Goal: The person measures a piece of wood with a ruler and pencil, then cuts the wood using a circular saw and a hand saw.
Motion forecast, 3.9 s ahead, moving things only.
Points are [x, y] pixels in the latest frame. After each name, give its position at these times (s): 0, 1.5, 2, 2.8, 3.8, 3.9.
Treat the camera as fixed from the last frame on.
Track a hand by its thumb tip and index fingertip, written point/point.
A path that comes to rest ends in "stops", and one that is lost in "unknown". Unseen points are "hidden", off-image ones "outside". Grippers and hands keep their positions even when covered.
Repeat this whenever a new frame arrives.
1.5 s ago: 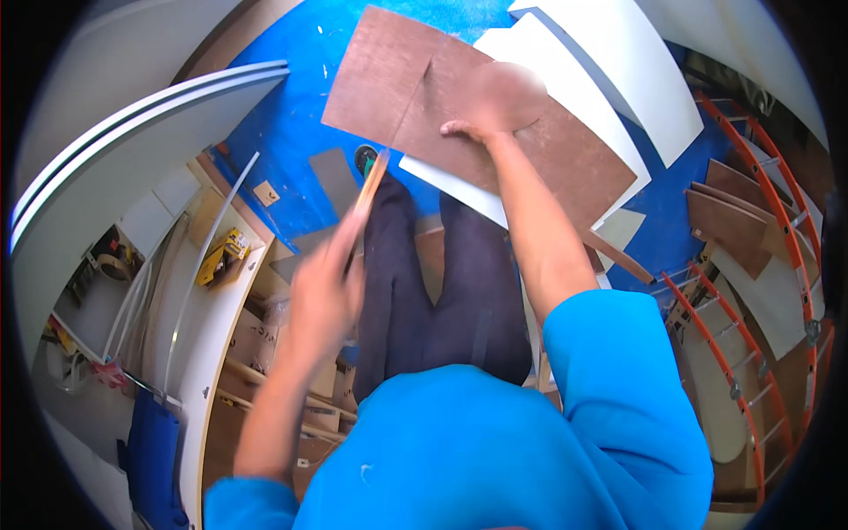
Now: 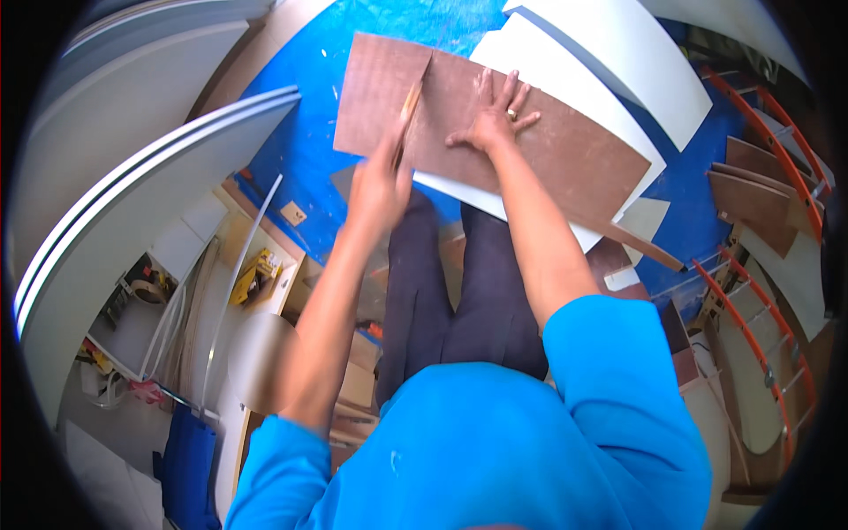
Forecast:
hand saw with wooden handle: [411, 103] [386, 230] [367, 253] [401, 144] [382, 222] [372, 256]
left hand: [402, 175]/[397, 132] [368, 315]/[372, 268] [357, 334]/[355, 287] [391, 213]/[393, 168] [372, 303]/[368, 258] [363, 343]/[357, 300]
right hand: [449, 145]/[489, 70] [459, 140]/[508, 67] unknown

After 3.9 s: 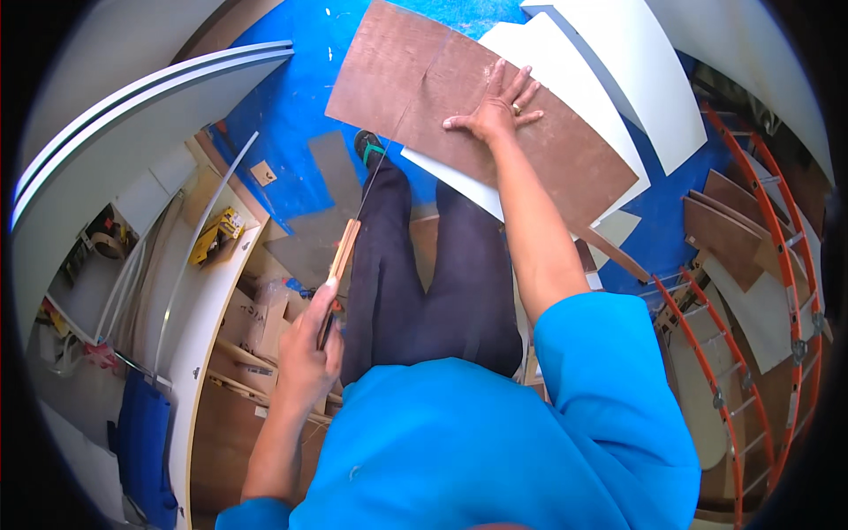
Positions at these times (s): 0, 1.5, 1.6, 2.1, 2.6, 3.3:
hand saw with wooden handle: [350, 236] [408, 64] [404, 75] [404, 73] [388, 133] [402, 77]
left hand: [335, 328]/[332, 282] [396, 121]/[398, 80] [392, 128]/[396, 84] [396, 123]/[392, 82] [372, 201]/[371, 157] [390, 145]/[385, 107]

